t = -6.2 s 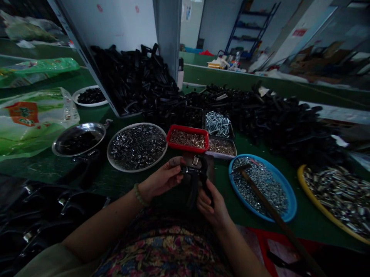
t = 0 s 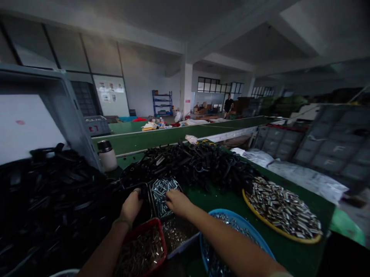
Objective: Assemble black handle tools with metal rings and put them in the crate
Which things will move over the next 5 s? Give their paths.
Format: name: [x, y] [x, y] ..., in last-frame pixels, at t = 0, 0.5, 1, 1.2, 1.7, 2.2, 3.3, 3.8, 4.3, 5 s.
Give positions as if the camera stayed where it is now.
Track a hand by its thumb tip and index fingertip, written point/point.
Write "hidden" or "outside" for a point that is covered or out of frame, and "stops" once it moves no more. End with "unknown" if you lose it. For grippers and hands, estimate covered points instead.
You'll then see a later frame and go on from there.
black adjustment knob: [141, 192] outside outside outside outside outside outside outside outside outside
small silver nut: hidden hidden hidden hidden hidden hidden hidden hidden [239, 268] outside
left hand: [140, 198]/[143, 192] outside outside outside outside outside outside [237, 274]/[239, 272] outside/[235, 262] outside
right hand: [166, 204]/[166, 202] outside outside outside outside outside outside outside outside outside

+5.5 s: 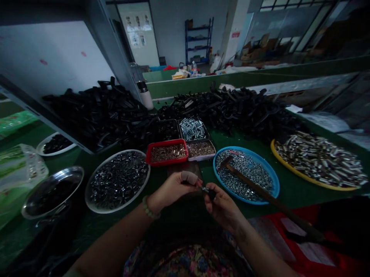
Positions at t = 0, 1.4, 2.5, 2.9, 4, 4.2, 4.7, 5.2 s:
black adjustment knob: [212, 195] [192, 178] [185, 203] [181, 195] hidden hidden hidden hidden
silver bolt: [205, 190] [186, 172] hidden hidden hidden hidden hidden hidden
metal spring ring: [208, 192] [189, 176] [182, 200] [180, 193] hidden hidden hidden hidden
small silver nut: [202, 189] [184, 170] hidden hidden hidden hidden hidden hidden
black slotted plastic handle: hidden hidden [172, 195] [171, 189] [183, 182] stops
right hand: [213, 196]/[207, 190] [191, 175]/[191, 173] [184, 201]/[185, 190] [179, 195]/[183, 190] [173, 151]/[172, 151] [175, 149]/[172, 148] [197, 178]/[194, 178] [187, 173]/[186, 174]

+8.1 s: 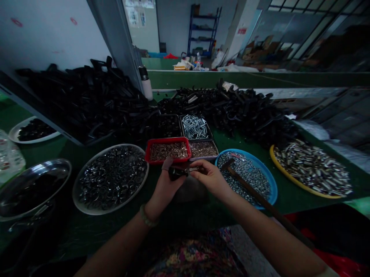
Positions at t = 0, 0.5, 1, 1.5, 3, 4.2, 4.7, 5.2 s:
black slotted plastic handle: [176, 172] [178, 174] [179, 167] [162, 169] [171, 184] [179, 190] [179, 190] [184, 190]
silver metal sleeve: [193, 169] [187, 172] [175, 168] [165, 164] [179, 177] [194, 182] stops
black curved plastic handle: hidden hidden hidden [222, 108] [189, 178] [183, 175] [183, 175] [188, 176]
small copper rivet: hidden hidden hidden hidden hidden hidden [171, 157] [184, 179]
left hand: [185, 176]/[174, 158] [186, 175]/[179, 156] [186, 170]/[186, 162] [168, 167]/[167, 162] [178, 182]/[181, 172] [170, 146]/[171, 142] [173, 156]/[176, 154] [184, 179]/[185, 179]
right hand: [191, 174]/[190, 167] [189, 170]/[187, 168] [182, 163]/[182, 159] [223, 108]/[223, 106] [185, 156]/[182, 166] [201, 178]/[199, 178] [200, 182]/[196, 179] [234, 178]/[234, 171]

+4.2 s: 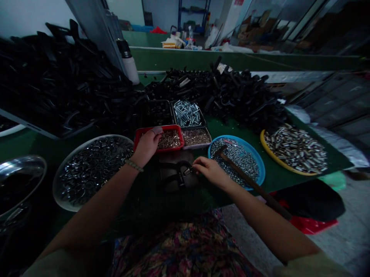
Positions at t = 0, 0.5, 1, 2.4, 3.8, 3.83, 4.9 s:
wooden-handled hammer: [249, 181] [249, 181] [244, 178] [241, 173] [250, 180] stops
black slotted plastic handle: [172, 180] [172, 180] [177, 179] [180, 167] [178, 172] [178, 172] [175, 170]
silver metal sleeve: [187, 171] [187, 170] [186, 171] [187, 160] [184, 163] stops
black curved plastic handle: [176, 165] [176, 164] [181, 165] [186, 179] stops
small copper rivet: hidden [163, 146] [177, 168] hidden hidden hidden hidden
left hand: [161, 135]/[162, 130] [164, 146]/[167, 143] [177, 169]/[178, 168] [176, 171]/[179, 171] [180, 167]/[180, 167] [180, 167]/[180, 167] [179, 182]/[182, 172]
right hand: [194, 166]/[192, 167] [193, 170]/[190, 167] [226, 164]/[227, 157] [213, 150]/[212, 145] [188, 160]/[187, 160] [188, 160]/[187, 161] [239, 171]/[241, 164]

